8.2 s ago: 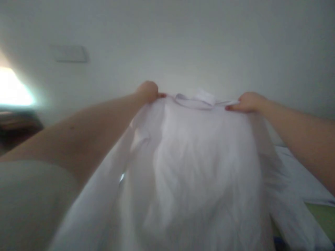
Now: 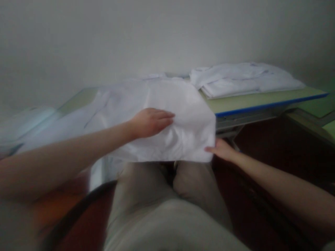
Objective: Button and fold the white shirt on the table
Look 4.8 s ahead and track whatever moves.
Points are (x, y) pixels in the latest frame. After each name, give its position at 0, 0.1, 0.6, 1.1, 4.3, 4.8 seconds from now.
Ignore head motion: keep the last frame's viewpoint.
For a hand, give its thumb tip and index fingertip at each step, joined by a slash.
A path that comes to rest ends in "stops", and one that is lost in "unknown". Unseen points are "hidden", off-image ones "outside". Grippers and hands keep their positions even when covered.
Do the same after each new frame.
white long-sleeved shirt: (157, 115) (155, 117) (153, 118) (153, 125) hidden (144, 113)
left hand: (167, 129)/(171, 128) (165, 137)/(165, 134) (148, 132)/(149, 134) (150, 135)/(159, 115) (157, 36)/(164, 42) (107, 10)/(107, 9)
right hand: (205, 151)/(203, 145) (204, 155)/(201, 148) (203, 153)/(201, 152) (205, 174)/(197, 160) unknown

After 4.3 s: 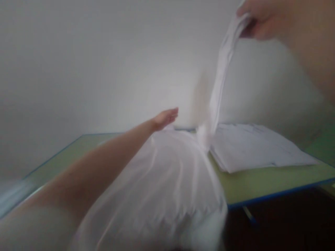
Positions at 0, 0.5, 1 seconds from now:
left hand: (176, 109)/(180, 110) (137, 93)/(137, 91) (118, 76)/(121, 69)

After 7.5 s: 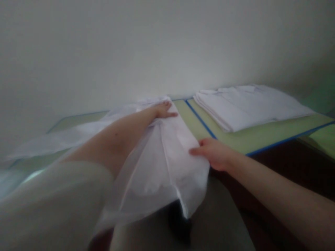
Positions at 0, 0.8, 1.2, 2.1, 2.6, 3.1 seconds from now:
white long-sleeved shirt: (153, 146) (145, 166) (145, 174) (141, 183) (133, 173) (120, 169)
left hand: (176, 115)/(170, 104) (193, 140)/(185, 123) (193, 138)/(184, 124) (208, 199)/(201, 159) (182, 182)/(174, 152) (20, 144)/(3, 151)
right hand: (189, 154)/(187, 151) (197, 172)/(196, 169) (208, 222)/(203, 208) outside outside (111, 119)/(111, 125)

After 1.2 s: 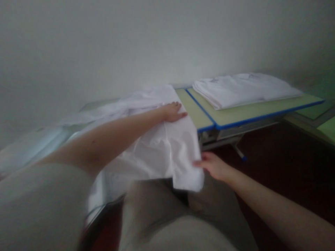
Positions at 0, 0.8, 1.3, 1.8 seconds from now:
white long-sleeved shirt: (149, 136) (146, 137) (140, 132) (131, 133)
left hand: (187, 113)/(181, 104) (195, 150)/(191, 125) (175, 137)/(171, 121) (64, 113)/(54, 118)
right hand: (193, 164)/(192, 161) (200, 192)/(196, 189) (208, 208)/(207, 210) (125, 89)/(125, 94)

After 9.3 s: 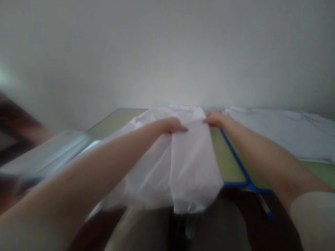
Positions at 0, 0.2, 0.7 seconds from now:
right hand: (203, 122)/(204, 120) (203, 126)/(204, 124) (212, 159)/(210, 154)

